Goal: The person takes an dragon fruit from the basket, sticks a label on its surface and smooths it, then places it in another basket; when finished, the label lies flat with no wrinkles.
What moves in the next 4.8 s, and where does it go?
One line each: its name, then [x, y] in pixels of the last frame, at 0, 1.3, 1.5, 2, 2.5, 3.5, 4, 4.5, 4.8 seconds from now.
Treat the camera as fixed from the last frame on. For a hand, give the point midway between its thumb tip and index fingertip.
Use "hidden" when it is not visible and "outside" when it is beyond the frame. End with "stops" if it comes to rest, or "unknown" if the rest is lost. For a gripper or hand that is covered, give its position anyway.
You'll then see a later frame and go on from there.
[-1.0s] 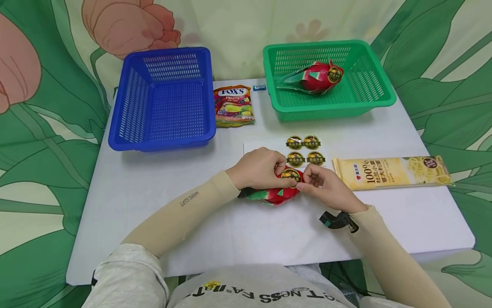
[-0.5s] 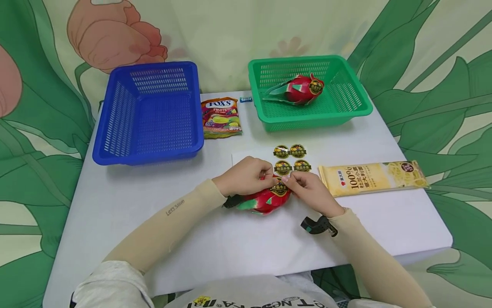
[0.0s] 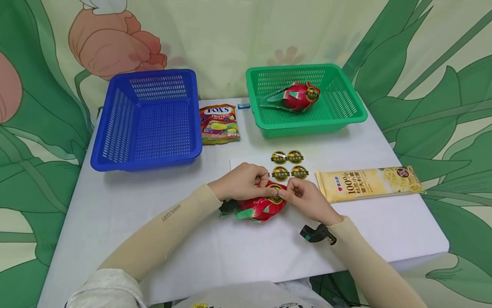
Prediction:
red dragon fruit with green tips and a gold label: [262, 205] [257, 201] [257, 201] [259, 200] [258, 200] [255, 204] [257, 205] [287, 170] [312, 149]
left hand: [271, 192] [258, 144] [256, 129] [262, 122] stops
right hand: [289, 196] [265, 201] [264, 202] [269, 200] [265, 198] [259, 191] [260, 193] [294, 162] [318, 140]

